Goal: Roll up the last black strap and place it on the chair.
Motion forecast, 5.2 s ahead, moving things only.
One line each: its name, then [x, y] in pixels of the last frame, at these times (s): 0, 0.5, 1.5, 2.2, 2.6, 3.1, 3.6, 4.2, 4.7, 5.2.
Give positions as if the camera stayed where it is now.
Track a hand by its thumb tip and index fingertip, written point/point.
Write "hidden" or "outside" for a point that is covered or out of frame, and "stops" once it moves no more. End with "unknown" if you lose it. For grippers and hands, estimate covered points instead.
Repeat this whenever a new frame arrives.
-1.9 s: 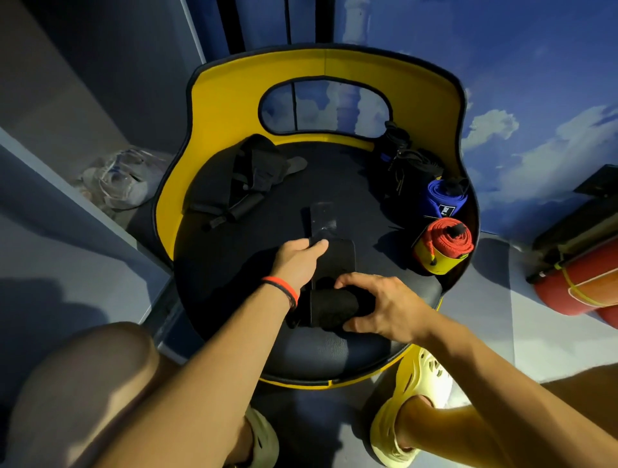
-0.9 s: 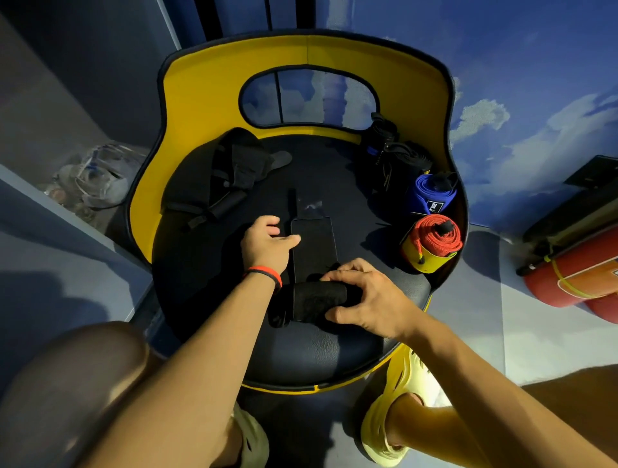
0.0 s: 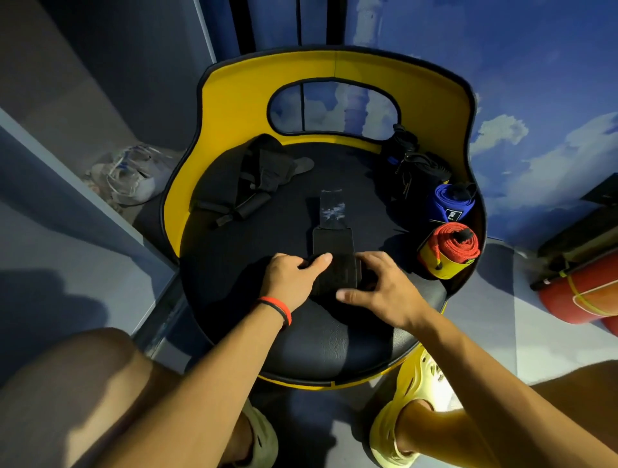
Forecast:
black wrist strap with white label: [335, 265] [335, 261] [345, 278] [340, 263] [340, 259] [348, 218] [385, 194] [393, 204] [404, 199] [404, 199]
plain black wrist strap: [224, 188] [224, 188] [224, 188] [224, 188] [224, 188] [224, 188] [224, 188] [224, 188] [224, 188] [240, 189]
left hand: [328, 253]/[301, 285] [325, 281]/[322, 246] [349, 261]/[331, 269] [342, 254]/[339, 246] [338, 235]/[334, 234] [338, 214]/[330, 208] [341, 226]/[344, 225] [343, 230]/[345, 230] [298, 200]/[296, 201] [271, 234]/[276, 211]
right hand: [339, 289]/[346, 260] [344, 258]/[347, 260] [356, 257]/[366, 261] [353, 242]/[341, 234] [347, 252]/[342, 234] [350, 241]/[355, 200] [378, 214]/[384, 176] [379, 219]/[391, 169] [312, 204]/[309, 184] [285, 222]/[273, 177]

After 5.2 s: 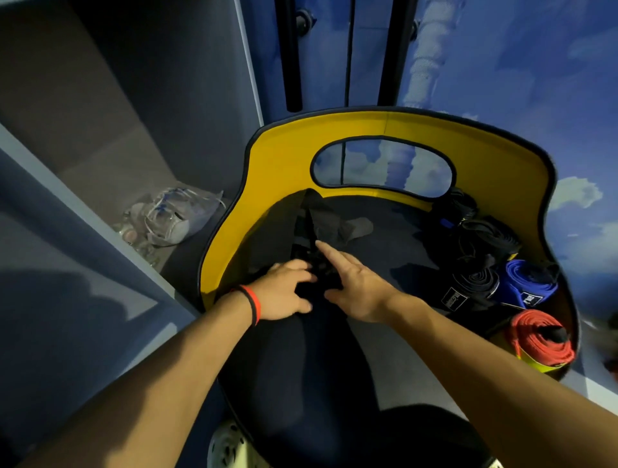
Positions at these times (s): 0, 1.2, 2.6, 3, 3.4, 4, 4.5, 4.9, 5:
black wrist strap with yellow lettering: [321, 230] [307, 331] [281, 268] [281, 268] [281, 268] [309, 299] [322, 267] [338, 312] [341, 313]
plain black wrist strap: [280, 249] [365, 267] [371, 282] [364, 288] [364, 299] [365, 237] stops
left hand: [313, 304]/[318, 275] [361, 317]/[376, 249] [369, 256]/[347, 228] [363, 271]/[360, 241] [350, 279]/[363, 257] [307, 277]/[305, 263] [309, 243]/[302, 263] [337, 235]/[341, 232] [333, 227]/[339, 225]
right hand: [329, 291]/[318, 240] [381, 251]/[377, 231] [379, 342]/[394, 328] [373, 396]/[370, 374] [349, 371]/[331, 377] [344, 321]/[319, 294] [342, 265]/[335, 271] [335, 270]/[334, 277] [332, 300]/[328, 302]

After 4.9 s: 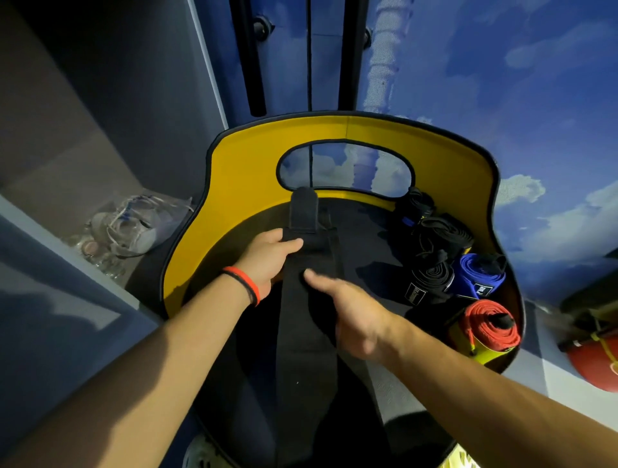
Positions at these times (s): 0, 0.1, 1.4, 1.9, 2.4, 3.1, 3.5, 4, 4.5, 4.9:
black wrist strap with yellow lettering: [307, 314] [311, 314] [329, 295] [329, 294] [328, 293] [324, 297] [326, 301] [336, 333] [338, 336] [336, 327]
left hand: [302, 238]/[307, 235] [299, 230]/[304, 227] [323, 233]/[321, 219] [316, 213]/[314, 204] [310, 202]/[305, 199] [288, 194]/[289, 197] [316, 254]/[320, 248] [332, 263]/[324, 244] [329, 269]/[320, 249] [336, 292]/[327, 266]
right hand: [298, 272]/[300, 279] [297, 303]/[294, 304] [341, 305]/[353, 301] [342, 314]/[339, 322] [342, 312]/[336, 320] [328, 320]/[336, 320] [330, 305]/[332, 316] [350, 377]/[354, 373] [351, 386]/[386, 403] [364, 421]/[382, 387]

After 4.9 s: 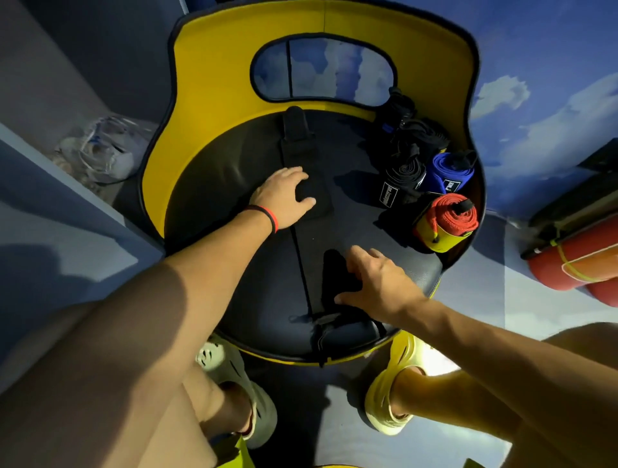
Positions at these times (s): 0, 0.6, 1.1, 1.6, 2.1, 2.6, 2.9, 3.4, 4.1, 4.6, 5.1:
black wrist strap with yellow lettering: [315, 232] [313, 235] [314, 242] [315, 237] [314, 235] [313, 234] [315, 231] [313, 222] [313, 219] [308, 231] [305, 229]
left hand: [314, 198]/[305, 174] [312, 324]/[315, 326] [327, 345]/[326, 328] [321, 320]/[327, 317] [315, 308]/[320, 307] [326, 312]/[318, 300] [322, 300]/[314, 292] [324, 276]/[315, 281] [310, 256]/[302, 266] [321, 276]/[297, 273] [310, 255]/[296, 262]
right hand: [336, 300]/[353, 272] [346, 314]/[334, 309] [348, 330]/[338, 319] [342, 312]/[338, 305] [345, 314]/[338, 300] [347, 307]/[340, 294] [344, 298]/[337, 286] [343, 286]/[335, 269] [341, 274]/[338, 259] [333, 262]/[332, 264] [329, 277]/[322, 254]

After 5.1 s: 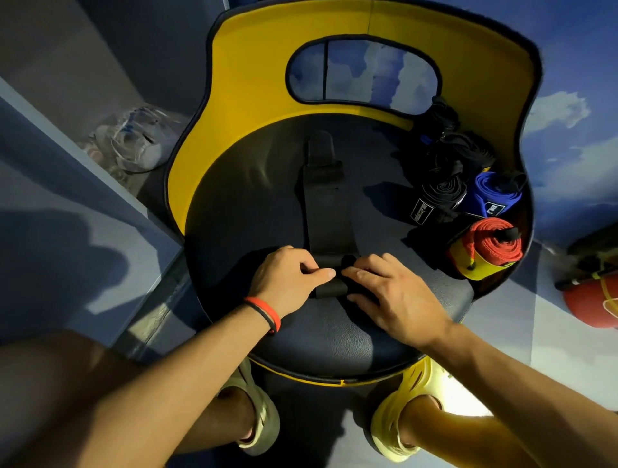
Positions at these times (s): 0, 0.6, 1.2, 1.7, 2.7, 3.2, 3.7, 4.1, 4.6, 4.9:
black wrist strap with yellow lettering: [329, 241] [326, 257] [323, 251] [326, 247] [327, 242] [326, 249] [325, 251] [327, 249] [332, 273] [334, 269]
left hand: [333, 269]/[318, 275] [317, 272]/[306, 264] [323, 283]/[322, 267] [319, 275]/[314, 262] [318, 258]/[314, 235] [323, 259]/[315, 248] [317, 243]/[301, 243] [328, 251]/[313, 259] [323, 235]/[314, 237] [327, 232]/[321, 221]
right hand: [351, 295]/[345, 270] [344, 294]/[341, 280] [336, 285]/[336, 267] [339, 267]/[343, 259] [338, 265]/[340, 245] [344, 251]/[346, 250] [338, 267]/[343, 244] [338, 265]/[347, 241] [347, 296]/[335, 258] [351, 297]/[337, 258]

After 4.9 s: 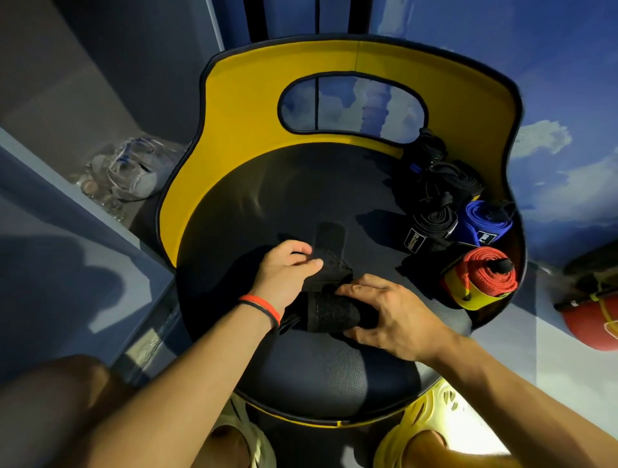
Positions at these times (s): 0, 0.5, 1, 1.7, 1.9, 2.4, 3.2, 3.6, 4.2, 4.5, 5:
black wrist strap with yellow lettering: [328, 301] [332, 284] [315, 282] [315, 285] [314, 276] [313, 269] [351, 249] [427, 269] [425, 267] [430, 292] [430, 292]
left hand: [320, 262]/[314, 252] [329, 284]/[327, 269] [319, 283]/[311, 266] [326, 291]/[321, 264] [330, 275]/[311, 284] [334, 284]/[319, 260] [353, 267]/[339, 231] [376, 277]/[371, 255] [365, 276]/[367, 266] [354, 273]/[357, 263] [181, 222]/[188, 215]
right hand: [345, 331]/[331, 290] [340, 305]/[337, 285] [342, 274]/[345, 269] [338, 272]/[347, 291] [339, 263]/[341, 255] [328, 295]/[331, 253] [359, 267]/[361, 228] [413, 285]/[424, 242] [433, 280]/[444, 242] [399, 279]/[415, 248] [257, 252]/[265, 234]

